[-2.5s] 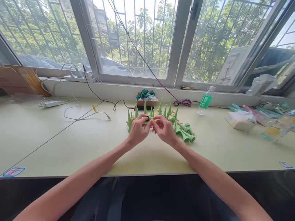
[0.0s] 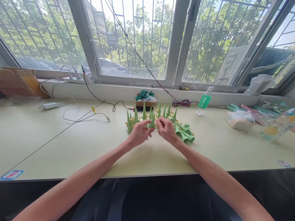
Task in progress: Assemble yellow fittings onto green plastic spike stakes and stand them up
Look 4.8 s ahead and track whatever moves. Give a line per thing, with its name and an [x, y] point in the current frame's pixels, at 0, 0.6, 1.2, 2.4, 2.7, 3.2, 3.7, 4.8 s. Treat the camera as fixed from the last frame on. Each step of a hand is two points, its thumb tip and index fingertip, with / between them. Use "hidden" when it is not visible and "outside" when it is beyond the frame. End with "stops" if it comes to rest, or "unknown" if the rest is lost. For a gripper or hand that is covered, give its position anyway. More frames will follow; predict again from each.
left hand: [156, 128]/[154, 125] [153, 120]/[151, 131] [156, 128]/[151, 128] [151, 119]/[158, 132] [156, 125]/[156, 132] [157, 130]/[154, 131] [157, 129]/[155, 128] [153, 120]/[155, 135]

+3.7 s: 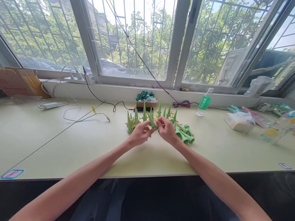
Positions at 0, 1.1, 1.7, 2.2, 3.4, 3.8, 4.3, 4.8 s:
green plastic spike stake: [153, 122] [153, 125] [155, 133] [154, 123] [152, 122] stops
left hand: [157, 130]/[155, 129] [153, 120]/[155, 135] [156, 127]/[151, 131] [157, 128]/[153, 124] [156, 130]/[154, 131] [155, 128]/[152, 133] [155, 128]/[148, 134] [153, 124]/[152, 131]

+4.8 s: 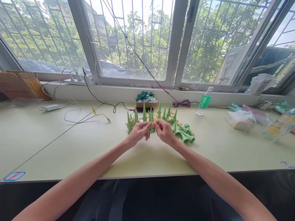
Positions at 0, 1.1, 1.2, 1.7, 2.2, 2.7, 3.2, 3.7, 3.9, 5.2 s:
left hand: [153, 124]/[152, 131] [154, 124]/[152, 132] [154, 125]/[152, 133] [154, 125]/[153, 132] [152, 125]/[148, 129] [155, 127]/[151, 127] [153, 131]/[153, 128] [153, 125]/[149, 123] [157, 132]/[155, 137] [159, 141]/[154, 145]
right hand: [154, 124]/[155, 129] [148, 131]/[156, 132] [148, 130]/[156, 132] [148, 131]/[156, 132] [150, 128]/[153, 129] [154, 122]/[157, 129] [157, 122]/[159, 128] [167, 114]/[166, 117] [172, 114]/[170, 115] unknown

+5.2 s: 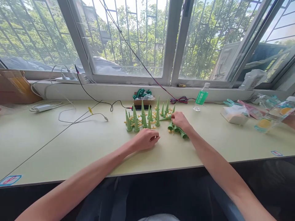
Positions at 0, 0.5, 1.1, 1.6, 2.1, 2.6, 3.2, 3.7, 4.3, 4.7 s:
small yellow fitting: [171, 132] [171, 132] [163, 128] [157, 124] [153, 123] stops
left hand: [158, 137]/[153, 142] [158, 138]/[153, 143] [157, 133]/[151, 138] [153, 127]/[148, 127] [150, 124]/[144, 128] [150, 124]/[145, 128] [151, 125]/[144, 128] [151, 125]/[145, 129] [151, 123]/[146, 127] [151, 123]/[148, 127]

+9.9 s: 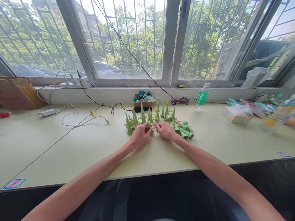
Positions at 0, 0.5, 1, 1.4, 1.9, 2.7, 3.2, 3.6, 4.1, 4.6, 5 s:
green plastic spike stake: hidden hidden hidden hidden [171, 126] [171, 126] [171, 126] [171, 126] [165, 123] stops
left hand: [152, 129]/[151, 131] [150, 126]/[144, 131] [150, 126]/[147, 126] [156, 130]/[157, 128] unknown

